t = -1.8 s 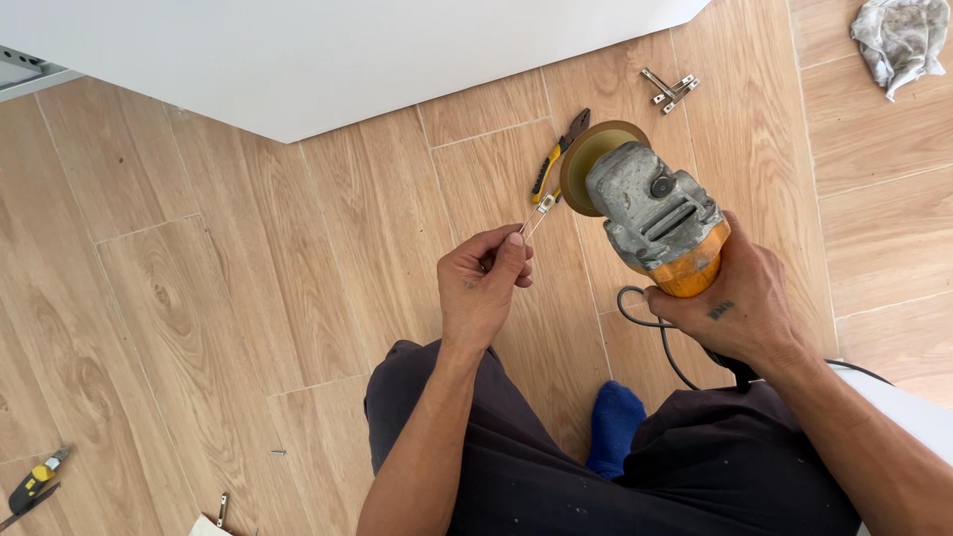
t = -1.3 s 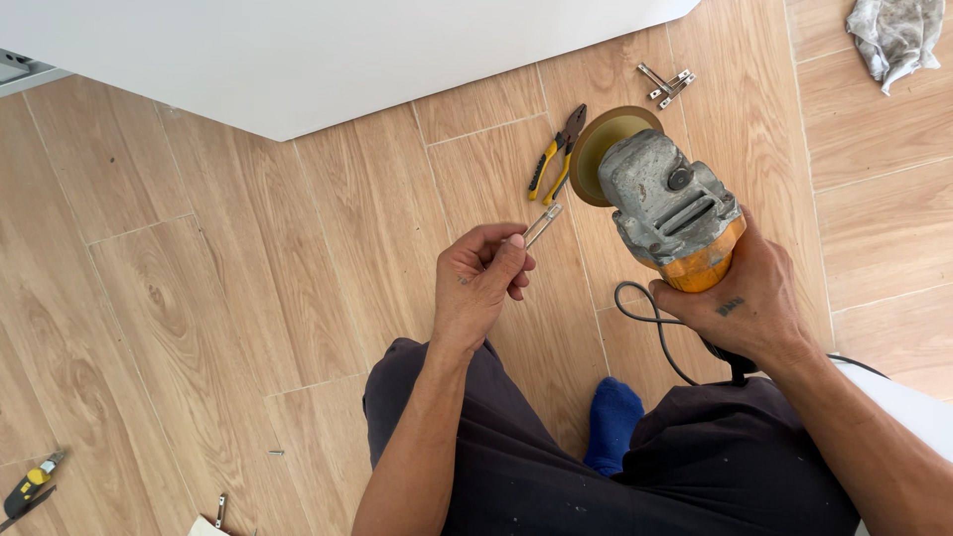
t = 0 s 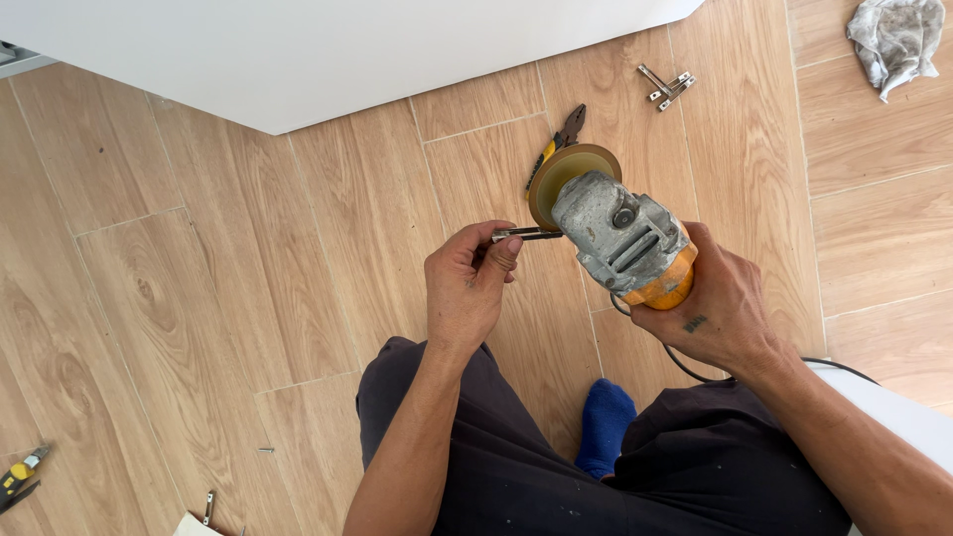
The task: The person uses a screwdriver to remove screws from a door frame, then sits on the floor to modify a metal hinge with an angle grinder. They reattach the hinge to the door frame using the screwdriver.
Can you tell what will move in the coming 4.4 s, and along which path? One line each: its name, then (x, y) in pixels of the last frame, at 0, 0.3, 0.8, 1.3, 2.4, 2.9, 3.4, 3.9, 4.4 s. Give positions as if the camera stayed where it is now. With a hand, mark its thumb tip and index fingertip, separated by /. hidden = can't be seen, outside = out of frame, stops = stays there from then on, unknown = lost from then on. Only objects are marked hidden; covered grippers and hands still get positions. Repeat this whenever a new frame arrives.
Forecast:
orange and grey angle grinder: (633, 250) (635, 248) (655, 237) (672, 234) (684, 234) (686, 232) (685, 232) (674, 256) (671, 257)
small metal latch plate: (524, 234) (525, 233) (523, 232) (522, 226) (515, 246) (518, 250) (516, 252) (515, 238) (515, 239)
left hand: (520, 241)/(516, 231) (519, 238)/(516, 229) (511, 239)/(511, 227) (511, 243)/(511, 224) (504, 261)/(502, 239) (503, 266)/(503, 247) (502, 268)/(498, 249) (505, 260)/(502, 238) (502, 260)/(500, 239)
right hand: (631, 302)/(666, 232) (634, 303)/(668, 231) (642, 291)/(683, 232) (652, 295)/(695, 231) (664, 298)/(705, 232) (662, 299)/(705, 230) (661, 297)/(705, 229) (653, 317)/(687, 247) (650, 316)/(680, 247)

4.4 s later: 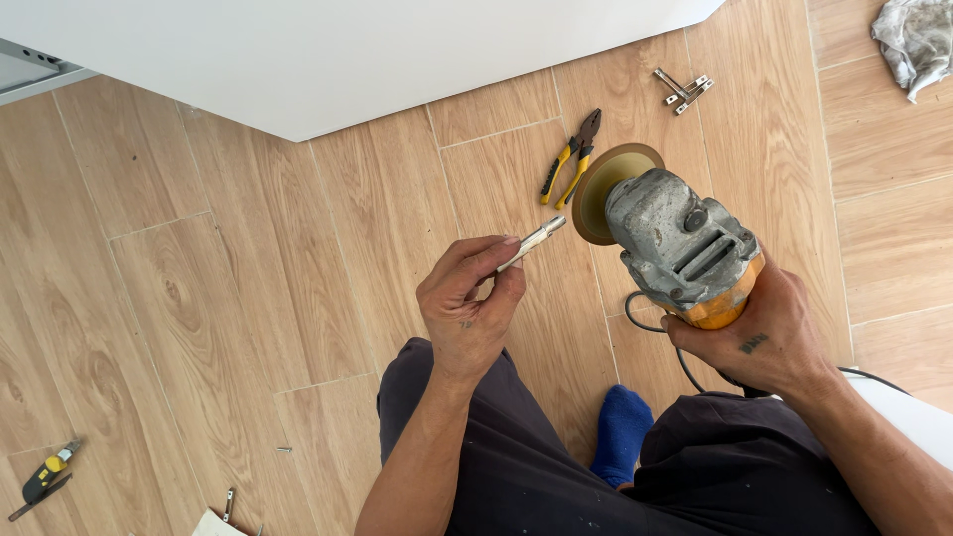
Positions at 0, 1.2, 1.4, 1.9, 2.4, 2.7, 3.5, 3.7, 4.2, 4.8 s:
orange and grey angle grinder: (691, 261) (678, 269) (671, 264) (684, 252) (767, 245) (767, 256) (702, 266) stops
small metal latch plate: (532, 243) (526, 239) (533, 244) (537, 244) (588, 225) (591, 239) (595, 242) (595, 247) (597, 266) (595, 261)
left hand: (518, 263)/(516, 243) (498, 248)/(501, 230) (505, 254)/(509, 236) (506, 249)/(509, 233) (571, 240)/(568, 223) (584, 247)/(578, 223) (582, 251)/(580, 238) (581, 254)/(580, 241) (580, 256)/(581, 238) (569, 254)/(569, 238)
right hand: (669, 321)/(700, 250) (663, 332)/(676, 277) (660, 330)/(675, 271) (662, 314)/(680, 257) (712, 294)/(732, 248) (712, 310)/(731, 262) (678, 331)/(694, 266) (677, 322)/(697, 258) (680, 326)/(699, 264) (677, 328)/(694, 266)

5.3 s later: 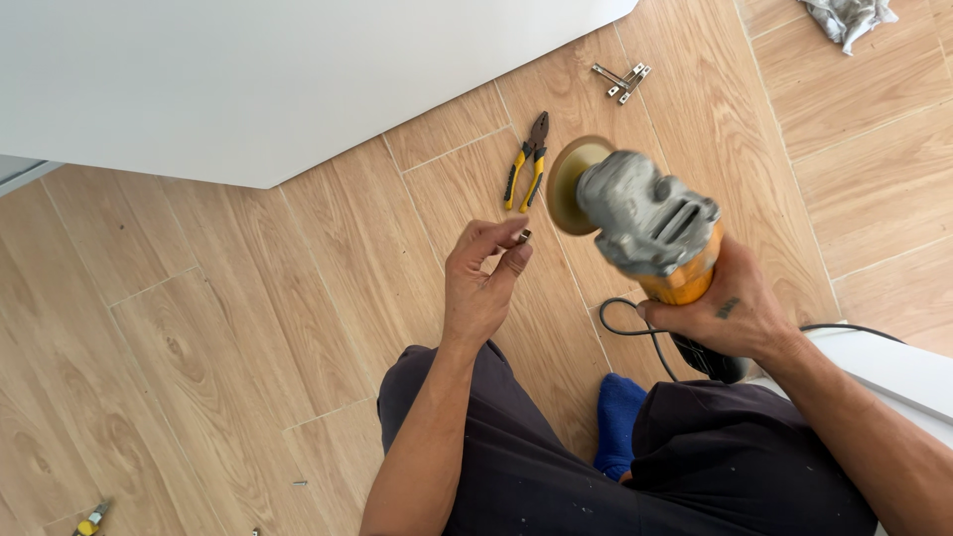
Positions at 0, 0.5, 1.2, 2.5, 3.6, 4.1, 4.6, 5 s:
orange and grey angle grinder: (667, 246) (732, 218) (757, 197) (719, 211) (673, 249) hidden hidden hidden
small metal latch plate: (523, 237) (522, 247) (522, 247) hidden (345, 355) outside hidden hidden
blue-handled screwdriver: (474, 320) (474, 320) (474, 320) (474, 320) (453, 327) outside outside hidden
left hand: (531, 250)/(525, 224) (587, 268)/(561, 234) (681, 359)/(684, 316) (506, 254)/(502, 240) (354, 346)/(351, 329) outside outside outside
right hand: (647, 311)/(658, 250) (692, 273)/(701, 225) (736, 220)/(731, 173) (683, 235)/(708, 214) (423, 346)/(448, 318) (239, 369)/(311, 262) outside unknown

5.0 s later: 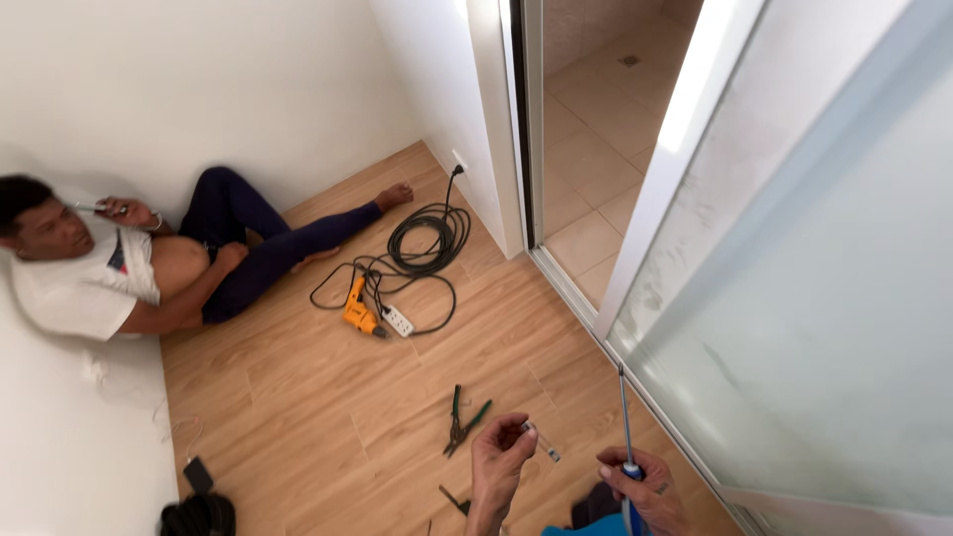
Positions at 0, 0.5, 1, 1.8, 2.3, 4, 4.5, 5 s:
small metal latch plate: (542, 442) (502, 212) (525, 43) outside outside outside stops
blue-handled screwdriver: (628, 451) (523, 182) (543, 16) outside outside hidden (712, 238) (669, 236)
frosted glass sliding door: (804, 283) (804, 283) (804, 283) (804, 283) (804, 283) (804, 283) (813, 375) (684, 311)
left hand: (535, 430)/(530, 415) (500, 218)/(494, 212) (502, 30)/outside outside outside outside (508, 120)/(508, 105) (524, 42)/(524, 19)
right hand: (583, 454)/(581, 441) (502, 232)/(506, 220) (521, 66)/(532, 57) (522, 16)/(528, 8) (518, 31)/(532, 34) unknown

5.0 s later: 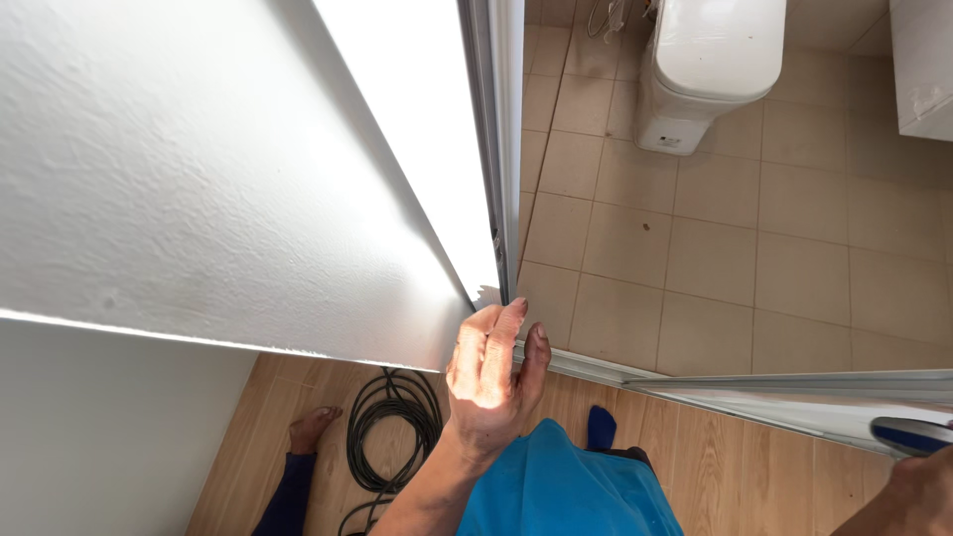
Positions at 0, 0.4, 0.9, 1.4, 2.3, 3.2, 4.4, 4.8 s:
blue-handled screwdriver: (920, 436) outside (849, 397) (803, 351) (826, 361) (578, 186) (595, 193) (594, 201)
frosted glass sliding door: (834, 405) (848, 399) (860, 360) (828, 340) (834, 356) outside stops
left hand: (535, 320)/(525, 299) (528, 314)/(502, 299) (644, 358)/(621, 308) (652, 315)/(586, 254) (596, 279)/(586, 228) (539, 265)/(514, 219) (537, 239)/(461, 231) (507, 187)/(422, 178)
right hand: (914, 396)/outside (864, 381)/(936, 406) (745, 325)/(766, 341) (693, 299)/(703, 292) (676, 353)/(681, 261) (503, 211)/(512, 178) (510, 205)/(517, 173) (507, 209)/(517, 210)

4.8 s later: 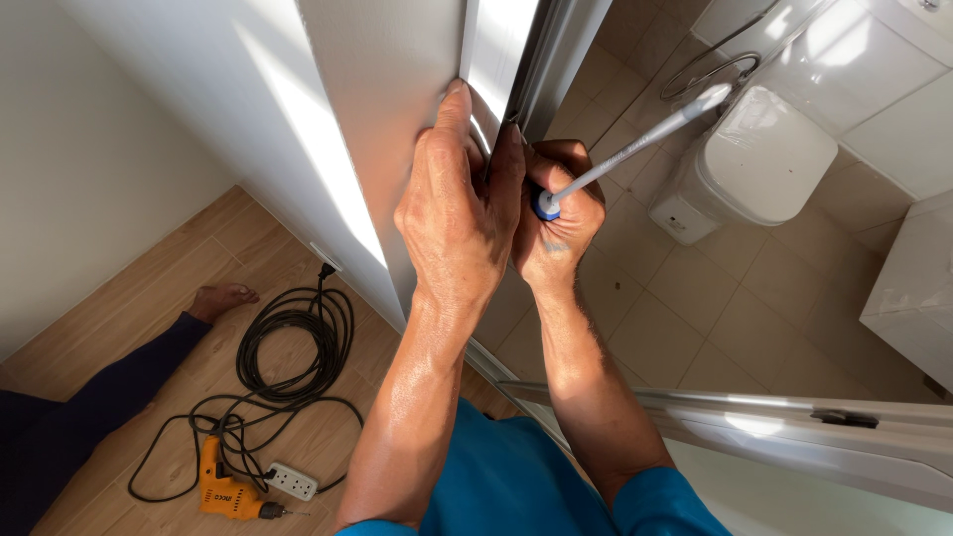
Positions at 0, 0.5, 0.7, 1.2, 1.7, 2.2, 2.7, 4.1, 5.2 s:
blue-handled screwdriver: (570, 189) (581, 181) (576, 228) outside (737, 505) (647, 408) (644, 359) (651, 348) (623, 360)
frosted glass sliding door: (804, 473) (804, 473) (804, 473) (737, 473) (731, 480) (650, 401) (601, 359) (574, 329) (579, 326)
left hand: (514, 135)/(459, 86) (512, 142)/(464, 90) (514, 151)/(461, 98) (541, 285)/(535, 265) (634, 417)/(648, 376) (601, 367)/(576, 296) (594, 326)/(557, 254) (577, 302)/(548, 240) (559, 277)/(531, 220)
right hand: (505, 161)/(513, 165) (519, 157)/(526, 176) (523, 227)/(534, 221) (740, 470)/(809, 493) (701, 426)/(728, 440) (606, 350)/(625, 343) (595, 314)/(609, 295) (606, 320)/(591, 292) (551, 324)/(556, 322)

